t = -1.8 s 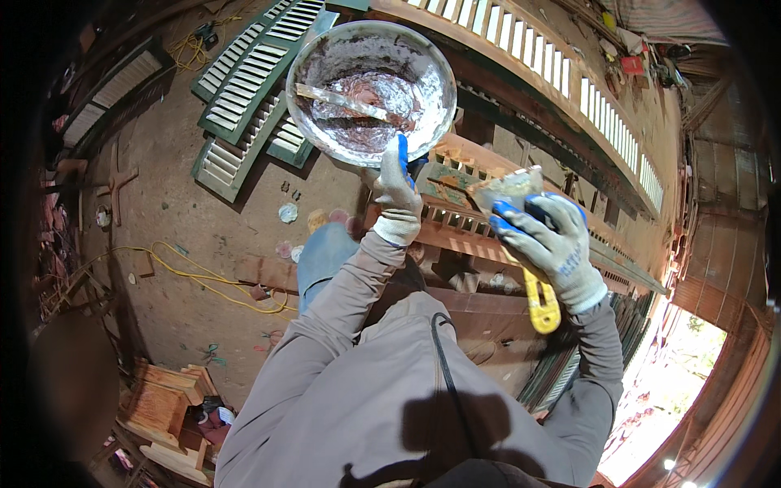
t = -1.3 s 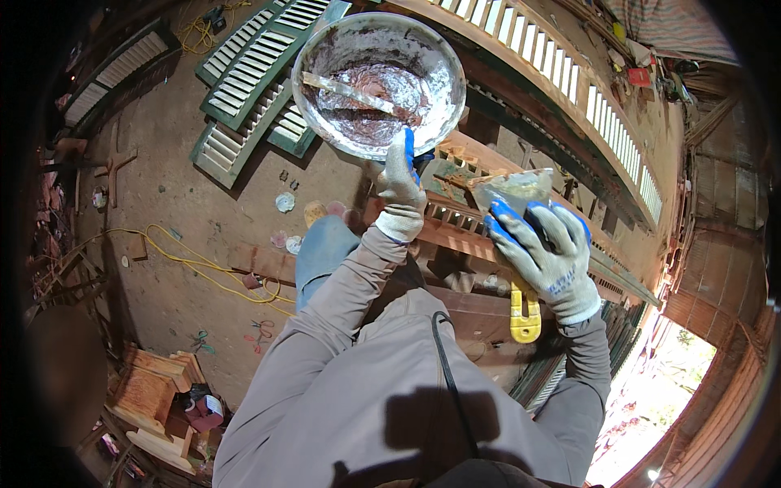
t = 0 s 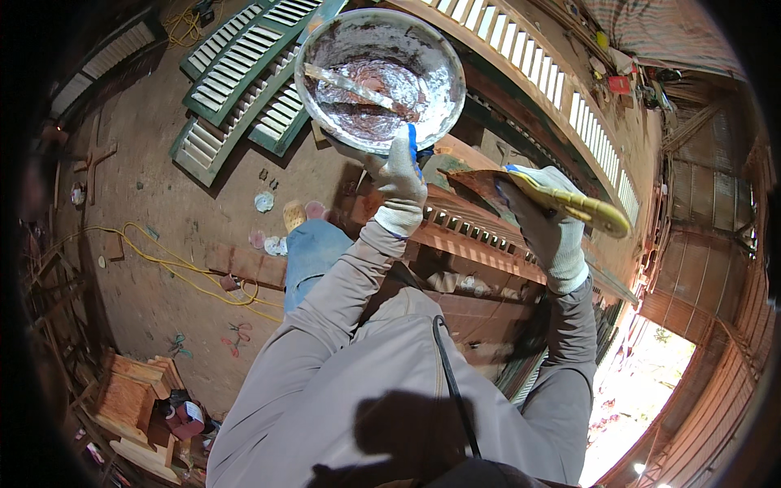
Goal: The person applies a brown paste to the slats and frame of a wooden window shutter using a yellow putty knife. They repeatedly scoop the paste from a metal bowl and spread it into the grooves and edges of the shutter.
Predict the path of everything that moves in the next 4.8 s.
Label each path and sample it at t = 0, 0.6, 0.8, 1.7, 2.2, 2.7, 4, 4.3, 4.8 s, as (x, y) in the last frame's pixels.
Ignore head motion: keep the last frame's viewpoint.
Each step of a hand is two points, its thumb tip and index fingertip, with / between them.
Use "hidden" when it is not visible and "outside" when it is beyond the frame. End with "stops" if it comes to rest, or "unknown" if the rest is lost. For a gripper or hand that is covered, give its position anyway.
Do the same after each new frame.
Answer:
yellow-handled putty knife: (537, 196) (507, 273) (481, 273) (478, 270) (502, 262) (483, 233) (521, 115) (407, 38) (472, 47)
left hand: (412, 149)/(402, 127) (419, 152)/(398, 127) (411, 148)/(393, 127) (411, 157)/(397, 129) (413, 149)/(396, 127) (401, 135)/(393, 125) (405, 151)/(405, 134) (406, 156)/(397, 137) (411, 157)/(412, 140)
right hand: (508, 192)/(510, 177) (502, 242)/(505, 228) (480, 247)/(474, 231) (473, 250)/(463, 226) (510, 242)/(492, 209) (492, 221)/(473, 192) (468, 115)/(477, 90) (390, 50)/(400, 47) (454, 70)/(446, 59)

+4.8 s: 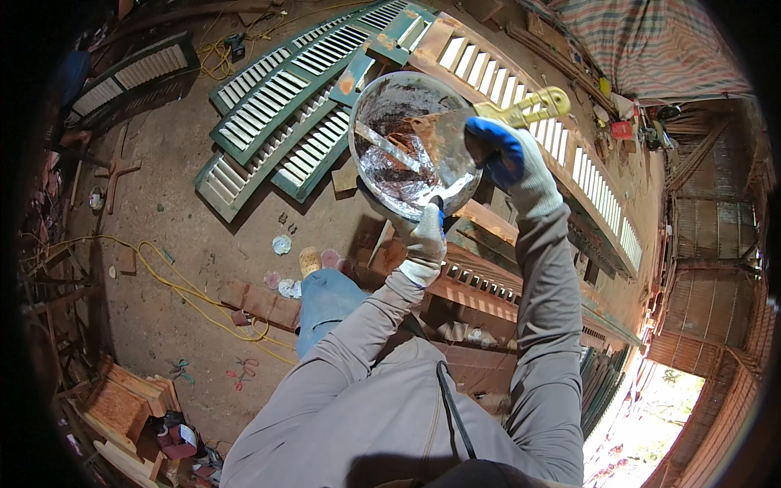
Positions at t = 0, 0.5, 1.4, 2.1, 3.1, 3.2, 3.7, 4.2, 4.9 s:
yellow-handled putty knife: (491, 121) (573, 253) (490, 292) (512, 295) (513, 309) (525, 315) (490, 289) (526, 316) (524, 312)
left hand: (433, 215)/(434, 200) (430, 217)/(429, 199) (427, 208)/(423, 193) stops
right hand: (475, 142)/(469, 131) (550, 248)/(548, 223) (486, 286)/(480, 269) (502, 288)/(494, 274) (506, 304)/(499, 287) (518, 305)/(512, 288) (482, 288)/(479, 271) (521, 298)/(529, 275) (506, 298)/(515, 277)

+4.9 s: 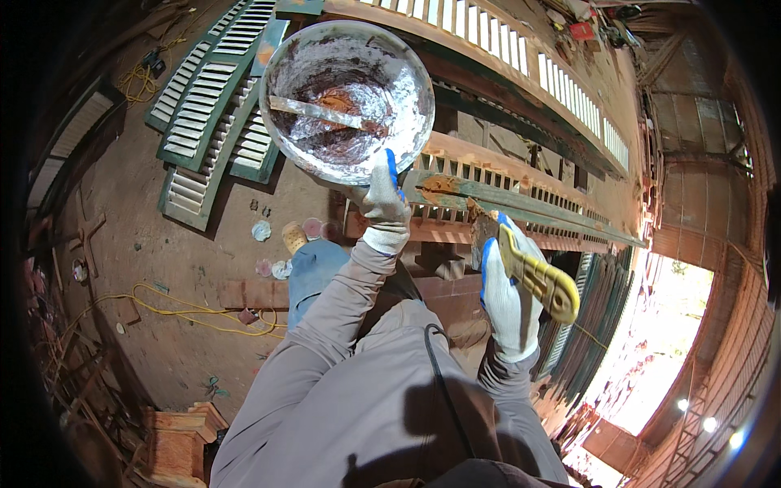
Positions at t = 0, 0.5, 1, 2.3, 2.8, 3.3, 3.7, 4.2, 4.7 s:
metal bowl of brown paste: (348, 104) (371, 108) (357, 103) (288, 88) (314, 71) (444, 10) (466, 3) stops
yellow-handled putty knife: (517, 257) (461, 253) (546, 286) (606, 273) (605, 227) (610, 233) (610, 219) (620, 236) (622, 230)
green shutter with white slats: (525, 210) (525, 210) (525, 210) (525, 210) (525, 210) (525, 210) (525, 210) (525, 210) (548, 216)
left hand: (387, 173)/(375, 149) (411, 178)/(399, 154) (401, 174)/(387, 148) (322, 131)/(297, 123) (294, 113)/(281, 108) outside outside/(452, 5) (591, 249)/(599, 215) (590, 239)/(589, 218)
right hand: (494, 246)/(500, 220) (434, 238)/(443, 206) (531, 275)/(545, 250) (606, 266)/(619, 264) (604, 220)/(608, 215) (613, 241)/(618, 226) (607, 215)/(616, 212) (616, 228)/(632, 223) (620, 227)/(626, 220)

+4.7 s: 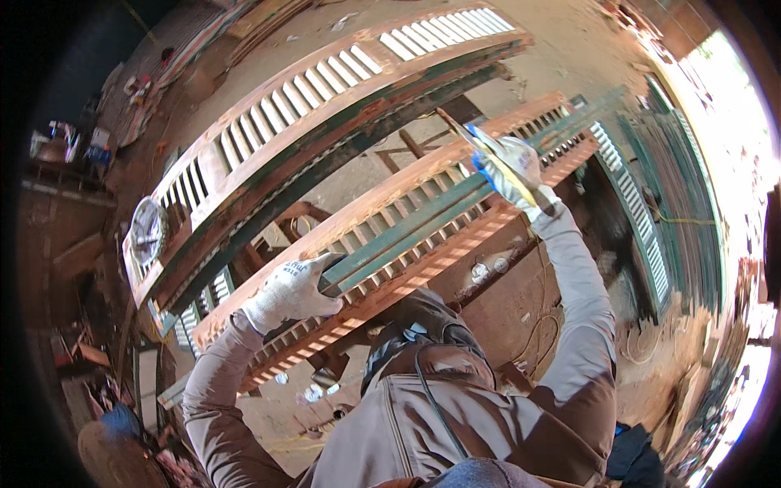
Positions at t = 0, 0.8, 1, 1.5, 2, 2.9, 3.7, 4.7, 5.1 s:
yellow-handled putty knife: (488, 156) (468, 140) (448, 124) (503, 141) (521, 152) (458, 234) (376, 248) (378, 378) (249, 405)
green shutter with white slats: (409, 232) (424, 213) (435, 172) (378, 221) (338, 262) (378, 280) (348, 306) (306, 341) (280, 346)
left hand: (338, 305)/(339, 259) (312, 271)/(317, 235) (300, 252)/(309, 217) (322, 255)/(320, 209) (285, 316)/(272, 303) (344, 343)/(367, 331) (304, 375)/(312, 359) (263, 406)/(272, 398) (280, 417)/(288, 407)
right hand: (480, 156)/(473, 135) (459, 144)/(453, 103) (454, 126)/(439, 92) (483, 148)/(485, 123) (515, 150)/(522, 124) (456, 232)/(448, 225) (383, 270)/(367, 261) (367, 378)/(361, 367) (249, 408)/(240, 404)

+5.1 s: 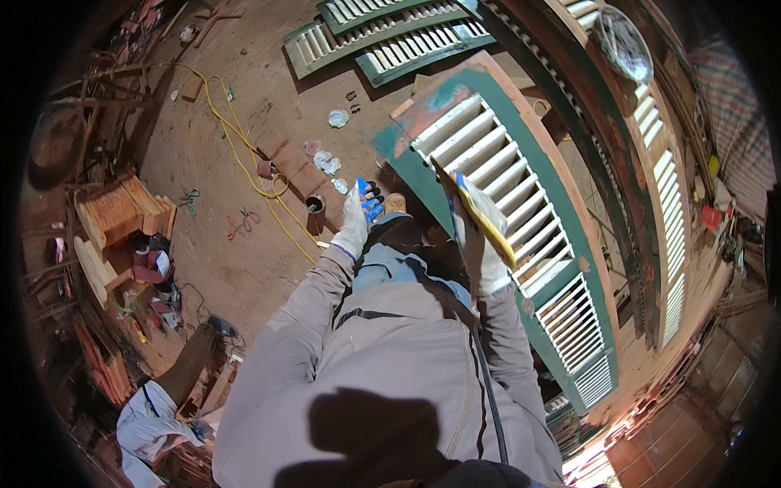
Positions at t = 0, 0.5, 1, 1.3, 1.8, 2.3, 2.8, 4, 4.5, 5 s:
yellow-handled putty knife: (472, 210) (469, 181) (468, 185) (412, 182) (335, 170) (356, 183) (358, 176) (445, 182) (455, 93) (436, 115)
left hand: (355, 178)/(370, 184) (314, 234)/(328, 235) (311, 142)/(318, 147) (294, 81)/(298, 86) (312, 94)/(314, 101) (308, 65)/(307, 71) (309, 75)/(308, 80) (291, 110)/(294, 116) (291, 108)/(295, 113) (300, 97)/(303, 102)
right hand: (456, 201)/(459, 183) (445, 205)/(446, 174) (443, 182)/(448, 170) (400, 167)/(415, 163) (349, 173)/(371, 161) (375, 180)/(386, 170) (368, 168)/(382, 154) (445, 176)/(433, 156) (441, 92)/(458, 106) (422, 112)/(437, 126)

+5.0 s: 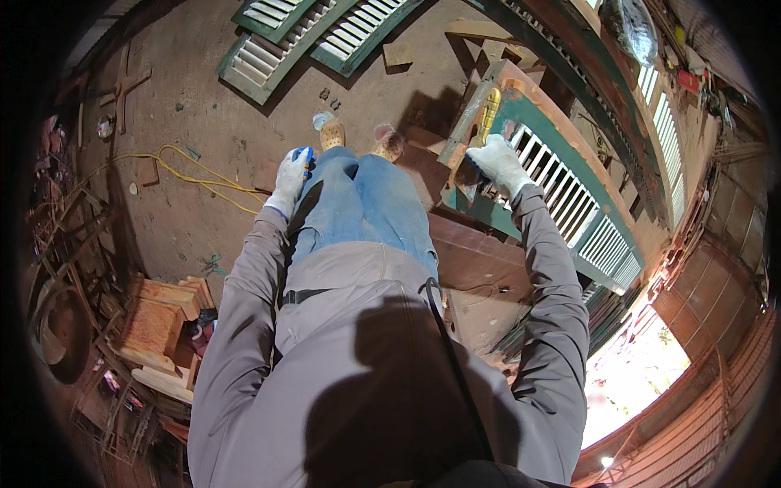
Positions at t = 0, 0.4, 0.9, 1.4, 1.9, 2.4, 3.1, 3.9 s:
metal bowl of brown paste: (632, 28) (632, 28) (632, 28) (632, 28) (630, 32) (599, 68) (567, 82) (528, 67)
yellow-handled putty knife: (481, 144) (504, 163) (540, 239) (532, 271) (551, 210) (553, 74) (538, 116) (518, 191)
left hand: (307, 150)/(309, 151) (306, 132)/(309, 138) (405, 75)/(406, 74) (590, 4)/outside (596, 14)/(604, 16) (527, 49)/(541, 37) (495, 73)/(513, 42) (454, 53)/(471, 53)
right hand: (471, 150)/(482, 151) (493, 160)/(488, 160) (535, 227)/(537, 220) (534, 254)/(537, 256) (553, 190)/(560, 189) (544, 72)/(566, 59) (527, 99)/(530, 103) (517, 170)/(519, 166)

